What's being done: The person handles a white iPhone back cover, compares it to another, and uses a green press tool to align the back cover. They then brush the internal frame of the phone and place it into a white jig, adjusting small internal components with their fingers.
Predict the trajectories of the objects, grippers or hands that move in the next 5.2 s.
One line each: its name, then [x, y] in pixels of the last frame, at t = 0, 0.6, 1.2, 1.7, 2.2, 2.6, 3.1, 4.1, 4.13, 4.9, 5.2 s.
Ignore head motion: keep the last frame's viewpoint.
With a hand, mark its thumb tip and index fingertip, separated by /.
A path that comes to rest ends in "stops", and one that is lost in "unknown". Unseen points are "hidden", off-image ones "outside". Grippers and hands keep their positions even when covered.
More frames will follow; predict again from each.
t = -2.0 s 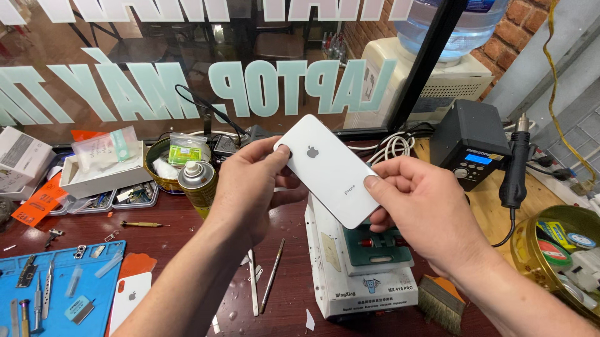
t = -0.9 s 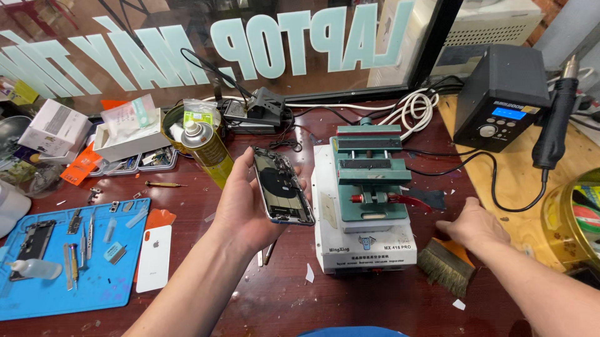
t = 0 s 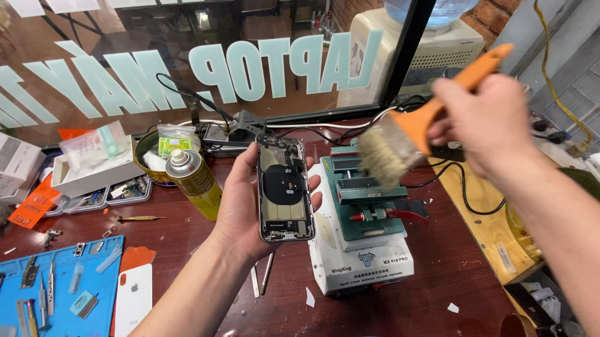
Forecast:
open iPhone internal frame: [284, 189] [271, 193] [270, 190] [273, 189] [274, 185] [277, 181] [282, 177] [291, 158] [291, 158] [284, 153] [284, 154]
orange-handled brush: [417, 124] [355, 134] [435, 110] [378, 132] [392, 138] [396, 128] [445, 101] [425, 128] [424, 129] [423, 116] [419, 104]
left hand: [252, 143]/[301, 152] [250, 145]/[290, 161] [249, 144]/[288, 159] [251, 142]/[287, 158] [244, 138]/[293, 154] [250, 137]/[295, 154] [248, 134]/[309, 142] [249, 112]/[316, 118] [249, 111]/[316, 118] [242, 112]/[305, 115] [239, 125]/[298, 116]
right hand: [438, 87]/[435, 102] [361, 109]/[367, 119] [440, 81]/[437, 88] [403, 104]/[401, 111] [397, 100]/[398, 112] [407, 115]/[405, 115] [458, 69]/[469, 78] [438, 104]/[439, 104] [436, 105]/[436, 106] [442, 89]/[443, 91] [475, 38]/[456, 52]

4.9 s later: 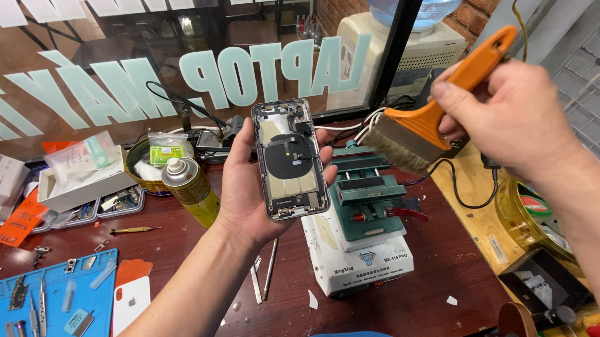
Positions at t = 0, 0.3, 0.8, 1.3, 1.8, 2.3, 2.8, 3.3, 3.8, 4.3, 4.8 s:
open iPhone internal frame: [290, 159] [288, 159] [283, 153] [277, 153] [279, 152] [292, 163] [303, 177] [301, 165] [294, 162] [280, 161] [276, 151]
orange-handled brush: [425, 119] [427, 109] [382, 152] [345, 141] [341, 168] [381, 74] [344, 83] [322, 167] [316, 172] [312, 150] [332, 159]
left hand: [247, 120]/[309, 121] [243, 132]/[301, 122] [240, 117]/[296, 111] [234, 114]/[294, 118] [234, 114]/[295, 121] [257, 131]/[311, 129] [272, 132]/[327, 145] [266, 130]/[325, 144] [257, 130]/[313, 141] [240, 123]/[297, 132] [236, 112]/[304, 125]
right hand: [441, 93]/[440, 95] [476, 46]/[457, 59] [394, 112]/[384, 104] [359, 136]/[346, 124] [342, 129]/[327, 125] [416, 12]/[412, 23] [373, 39]/[372, 42] [323, 130]/[314, 116] [327, 155]/[313, 136] [317, 135]/[305, 125] [342, 149]/[326, 138]

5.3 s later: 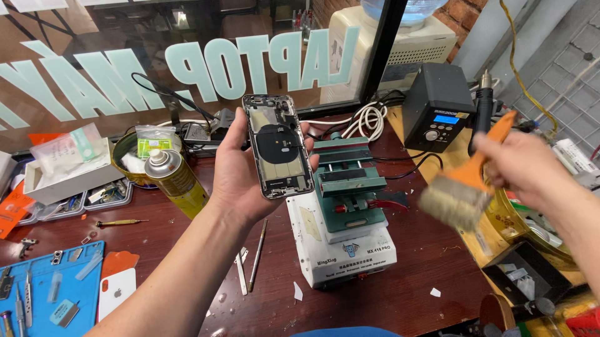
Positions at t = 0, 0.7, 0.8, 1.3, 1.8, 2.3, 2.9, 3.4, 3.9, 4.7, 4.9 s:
white iPhone back cover: hidden hidden hidden [333, 159] [311, 155] [324, 145] [244, 163] [117, 291] [107, 300] [120, 299] [120, 299]
open iPhone internal frame: [277, 146] [338, 162] [335, 162] hidden hidden hidden [264, 157] [141, 230] [116, 210] [233, 182] [226, 205]
orange-handled brush: [469, 176] [427, 257] stops
left hand: [235, 111]/[292, 115] [328, 127]/[321, 125] [322, 126]/[314, 132] [279, 135]/[279, 127] [267, 142]/[270, 139] [289, 132]/[291, 138] [240, 135]/[252, 132] [137, 267]/[104, 257] [136, 280]/[109, 266] [223, 188]/[238, 184] [215, 210]/[228, 206]
right hand: [472, 140]/[477, 155] [438, 195]/[450, 185] [440, 159]/[442, 153] [360, 166]/[342, 160] [354, 152]/[351, 156] [365, 148]/[362, 149] [293, 168]/[273, 158] [196, 215]/[185, 219] [176, 247]/[197, 189] [387, 146]/[386, 140] [386, 154]/[382, 154]

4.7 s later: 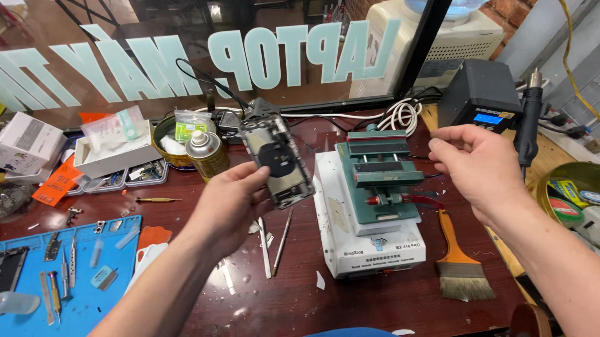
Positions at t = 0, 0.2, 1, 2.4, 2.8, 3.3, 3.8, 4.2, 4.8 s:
open iPhone internal frame: [277, 161] [270, 184] [197, 241] [202, 227] [202, 227] [202, 227] [202, 227] [202, 227] hidden
green press tool: [382, 175] [382, 175] [382, 171] [379, 176] [384, 178] [385, 177] [381, 174] [387, 162] [477, 82]
left hand: [263, 169]/[276, 166] [253, 189]/[264, 188] [181, 240]/[197, 244] [360, 170]/[354, 175] [366, 173]/[357, 175] [367, 172]/[358, 173] [366, 169]/[362, 179] [389, 149]/[383, 163] [426, 126]/[424, 111]
right hand: [431, 141]/[430, 135] [427, 151]/[422, 150] [409, 152]/[400, 173] [435, 213]/[430, 216] [436, 234]/[445, 237] [421, 251]/[407, 264] [443, 218]/[432, 226] [438, 175]/[411, 193] [525, 80]/[491, 58]

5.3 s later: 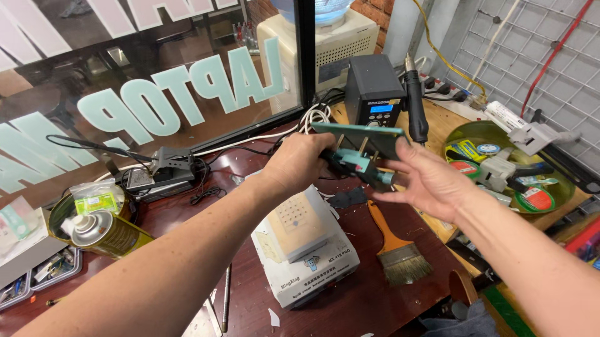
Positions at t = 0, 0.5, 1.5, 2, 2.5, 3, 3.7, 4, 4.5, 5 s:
orange-handled brush: [396, 245] [396, 245] [401, 240] [408, 114] [413, 117] [421, 126] [371, 95] [449, 67] [413, 128] [402, 156]
green press tool: [357, 152] [362, 184] [327, 120] [332, 115] [329, 108] [330, 110] [345, 142] [343, 127] [323, 113] [309, 122]
left hand: [320, 165]/[330, 156] [325, 176]/[333, 170] [304, 121]/[305, 123] [310, 127]/[308, 121] [302, 122]/[305, 123] [307, 126]/[313, 125] [320, 142]/[324, 133] [316, 136]/[316, 129] [311, 122]/[317, 118] [299, 131]/[304, 129]
right hand: [404, 144]/[381, 144] [384, 170]/[379, 177] [386, 218]/[393, 203] [410, 88]/[409, 89] [428, 96]/[428, 98] [438, 111]/[438, 112] [389, 92]/[390, 85] [453, 63]/[464, 64] [437, 115]/[436, 116] [425, 140]/[422, 150]

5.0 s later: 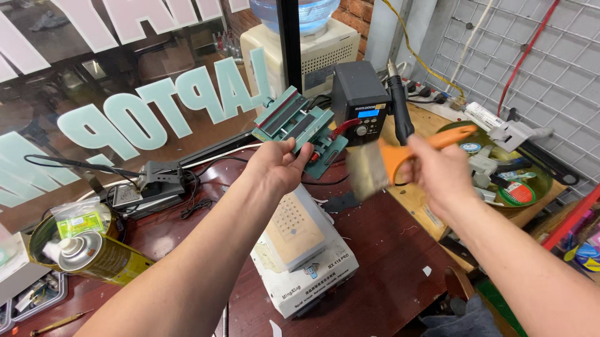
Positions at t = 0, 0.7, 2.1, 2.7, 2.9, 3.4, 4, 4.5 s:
open iPhone internal frame: hidden hidden hidden outside outside outside outside [182, 320]
orange-handled brush: [396, 159] [388, 38] [399, 215] stops
green press tool: [300, 129] [317, 119] [368, 68] stops
translucent perforated silicone mat: [292, 225] [292, 225] [292, 225] [292, 225] [292, 225] [292, 225] [292, 225] [317, 167]
left hand: [292, 140]/[296, 137] [304, 123]/[307, 125] [349, 40]/[344, 63] [320, 116]/[348, 119] [279, 159]/[295, 164] outside outside [193, 321]/[144, 322]
right hand: [416, 142]/[414, 151] [393, 42]/[395, 37] [402, 155]/[401, 162] [341, 126]/[334, 106] [311, 142]/[316, 142] [212, 263]/[196, 253] [226, 301]/[220, 286] [327, 157]/[333, 156]

